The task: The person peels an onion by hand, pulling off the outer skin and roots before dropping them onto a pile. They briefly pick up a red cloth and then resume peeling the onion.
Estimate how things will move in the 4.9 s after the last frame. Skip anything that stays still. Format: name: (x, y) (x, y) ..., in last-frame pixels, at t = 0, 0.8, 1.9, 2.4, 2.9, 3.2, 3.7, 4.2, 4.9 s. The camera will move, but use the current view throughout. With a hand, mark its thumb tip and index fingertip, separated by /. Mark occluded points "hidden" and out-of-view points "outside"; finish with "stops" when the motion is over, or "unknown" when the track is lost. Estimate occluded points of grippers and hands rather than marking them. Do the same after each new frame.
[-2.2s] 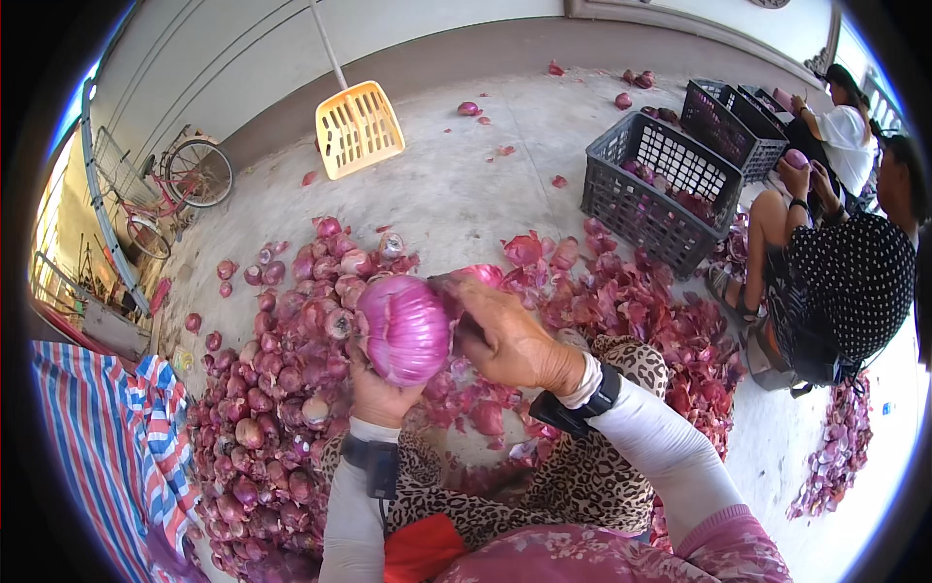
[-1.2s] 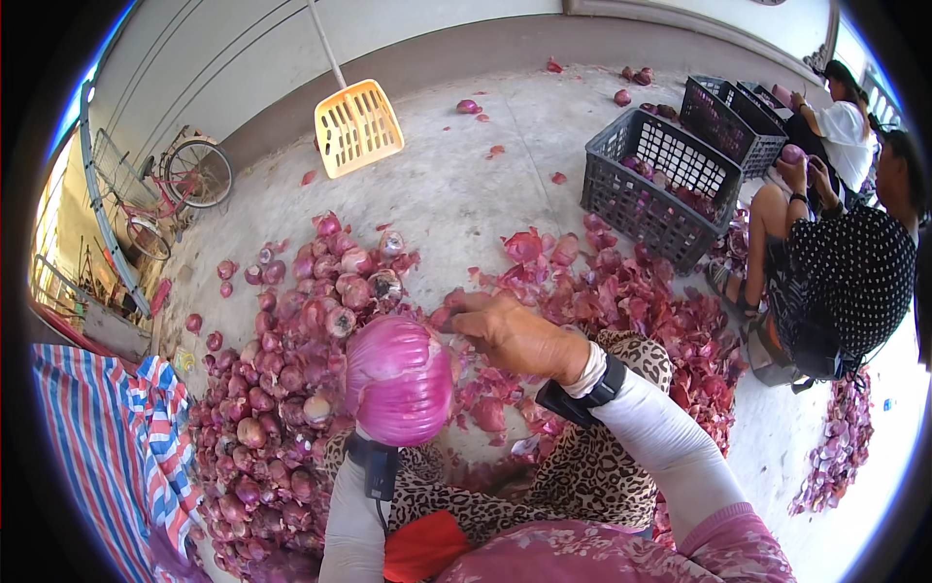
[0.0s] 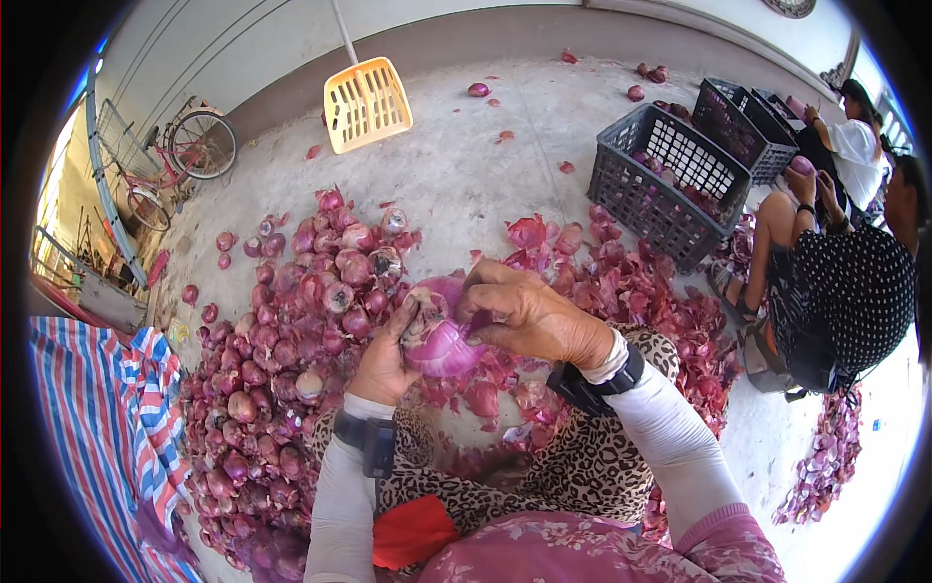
large peeled red onion: (441, 328) (440, 335) (450, 328) (430, 319) (422, 310) (422, 308) (423, 306) (420, 307) (432, 317)
left hand: (405, 301)/(426, 292) (412, 307)/(434, 301) (404, 306)/(428, 295) (382, 308)/(404, 292) (394, 304)/(397, 285) (404, 304)/(397, 283) (405, 300)/(394, 280) (402, 302)/(394, 282) (410, 310)/(404, 285)
right hand: (482, 338)/(465, 318) (481, 342)/(472, 332) (483, 272)/(485, 263) (504, 265)/(494, 256) (474, 314)/(481, 298) (479, 304)/(473, 295) (476, 297)/(474, 290) (469, 297)/(468, 289) (477, 278)/(484, 273)

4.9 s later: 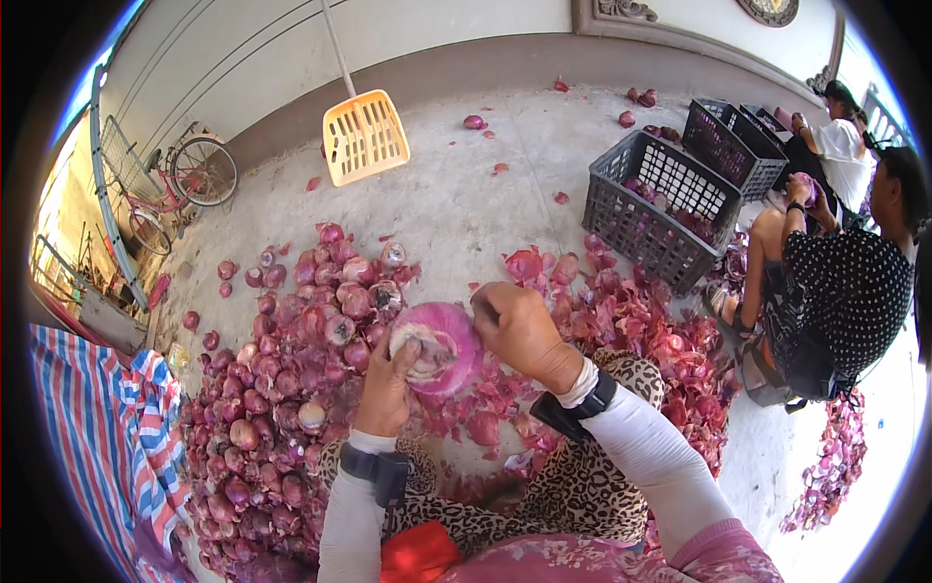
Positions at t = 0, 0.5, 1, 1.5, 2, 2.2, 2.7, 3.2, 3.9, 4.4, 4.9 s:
large peeled red onion: (434, 348) (428, 350) (439, 349) (426, 340) (447, 318) (438, 328) (454, 332) (467, 332) (457, 322) (463, 317) (447, 318)
left hand: (413, 342)/(407, 318) (378, 340)/(399, 325) (436, 381)/(406, 311) (373, 354)/(381, 311) (388, 358)/(378, 325) (408, 351)/(384, 353) (397, 343)/(401, 358) (382, 327)/(391, 328) (422, 344)/(407, 330) (378, 322)/(392, 332) (411, 331)/(415, 303)
right hand: (477, 311)/(483, 307) (503, 312)/(495, 303) (467, 397)/(452, 298) (459, 373)/(444, 295) (491, 336)/(464, 290) (481, 346)/(457, 291) (479, 330)/(462, 289) (503, 302)/(474, 292) (485, 302)/(474, 283) (496, 281)/(467, 288) (490, 283)/(453, 296)

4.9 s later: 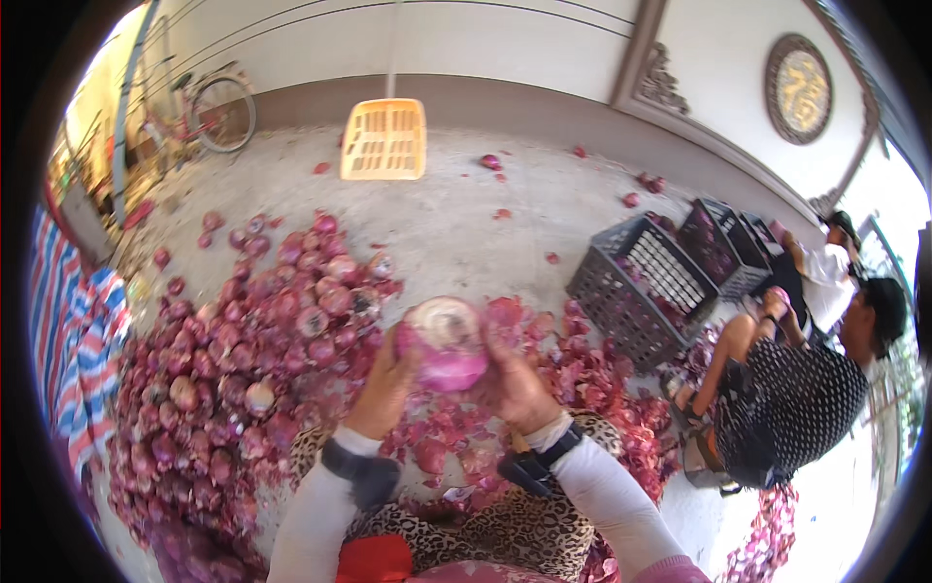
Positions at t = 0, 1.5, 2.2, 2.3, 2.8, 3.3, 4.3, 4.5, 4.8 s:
red onion with dry papery skin: hidden hidden (276, 429) (276, 429) (276, 429) (276, 429) (298, 449) (319, 419) (343, 399)
left hand: (412, 348)/(411, 321) (304, 326)/(314, 323) (299, 446)/(305, 444) (306, 443)/(313, 442) (328, 426)/(316, 408) (329, 427)/(319, 410) (328, 436)/(332, 437) (302, 417)/(313, 404) (286, 427)/(307, 358)
right hand: (496, 322)/(451, 325) (465, 342)/(450, 334) (435, 401)/(431, 388) (431, 403)/(428, 390) (429, 414)/(425, 399) (425, 417)/(416, 399) (431, 408)/(423, 395) (421, 405)/(409, 380) (411, 392)/(392, 361)

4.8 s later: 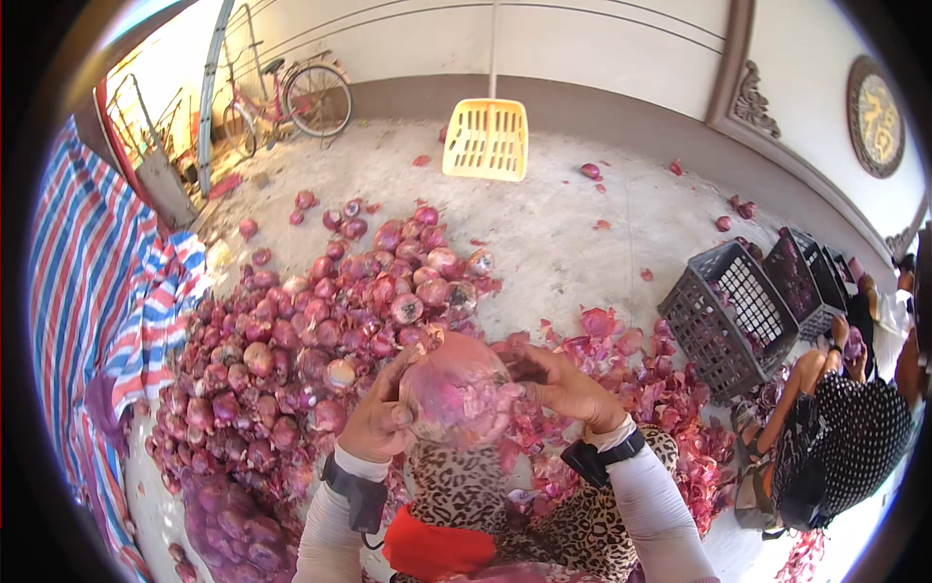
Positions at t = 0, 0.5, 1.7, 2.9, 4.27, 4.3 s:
red onion with dry papery skin: (456, 389) (560, 335) (542, 336) (538, 327) (519, 315) (520, 315)
left hand: (396, 409)/(420, 345) (543, 334)/(541, 307) (532, 327)/(528, 318) (516, 317)/(523, 307) (483, 296)/(507, 291) (482, 295)/(507, 291)
right hand: (518, 390)/(502, 358) (590, 366)/(599, 317) (561, 371)/(570, 339) (556, 367)/(567, 324) (550, 387)/(550, 381) (549, 392)/(548, 386)

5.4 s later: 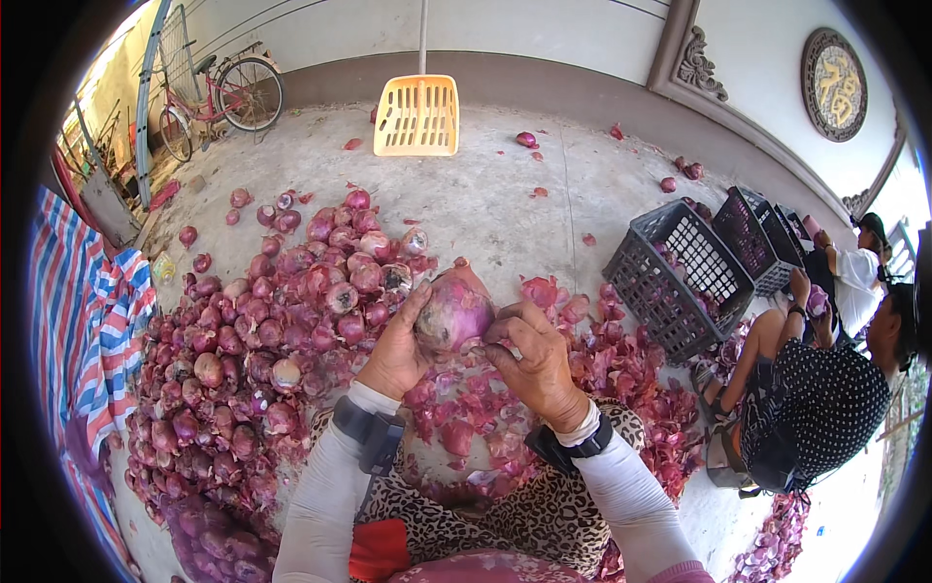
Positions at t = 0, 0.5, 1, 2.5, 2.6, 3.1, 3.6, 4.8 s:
red onion with dry papery skin: (454, 310) (422, 290) (464, 318) (458, 320) (457, 319) (457, 319) (438, 301) (465, 316)
left hand: (420, 285)/(450, 284) (376, 268)/(418, 265) (418, 283)/(464, 285) (449, 301)/(459, 297) (449, 301)/(460, 297) (446, 302)/(456, 294) (407, 284)/(432, 278) (464, 314)/(443, 298)
right hand: (486, 351)/(489, 333) (472, 396)/(474, 387) (480, 359)/(500, 296) (480, 349)/(473, 332) (481, 348)/(471, 335) (483, 361)/(480, 349) (499, 362)/(499, 355) (494, 346)/(503, 297)

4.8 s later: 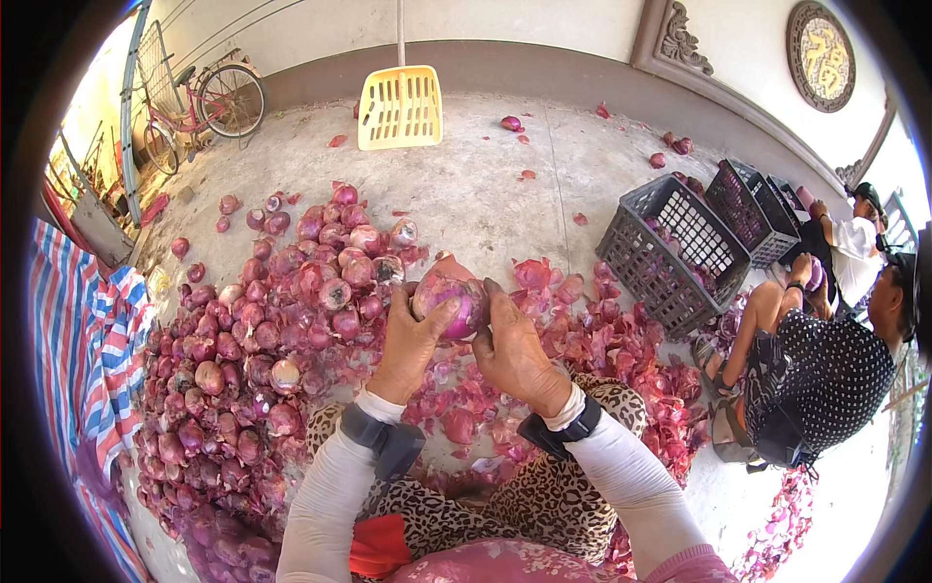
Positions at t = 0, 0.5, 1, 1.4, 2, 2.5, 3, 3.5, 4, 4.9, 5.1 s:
red onion with dry papery skin: (451, 302) (446, 306) (445, 310) (452, 318) (460, 345) (475, 375) (477, 379) (455, 374) (469, 382) (451, 347) (453, 346)
left hand: (450, 300)/(429, 285) (452, 308)/(427, 285) (436, 298)/(433, 286) (439, 304)/(438, 289) (424, 330)/(448, 304) (445, 350)/(474, 338) (451, 355)/(478, 344) (418, 347)/(456, 337) (450, 362)/(471, 344) (428, 311)/(462, 308) (436, 321)/(460, 308)
right hand: (484, 331)/(490, 280) (484, 328)/(483, 289) (486, 323)/(482, 296) (496, 315)/(491, 299) (535, 295)/(528, 281) (552, 293)/(549, 272) (561, 290)/(558, 269) (559, 314)/(558, 279) (505, 357)/(489, 344) (486, 354)/(480, 324) (487, 352)/(480, 325)

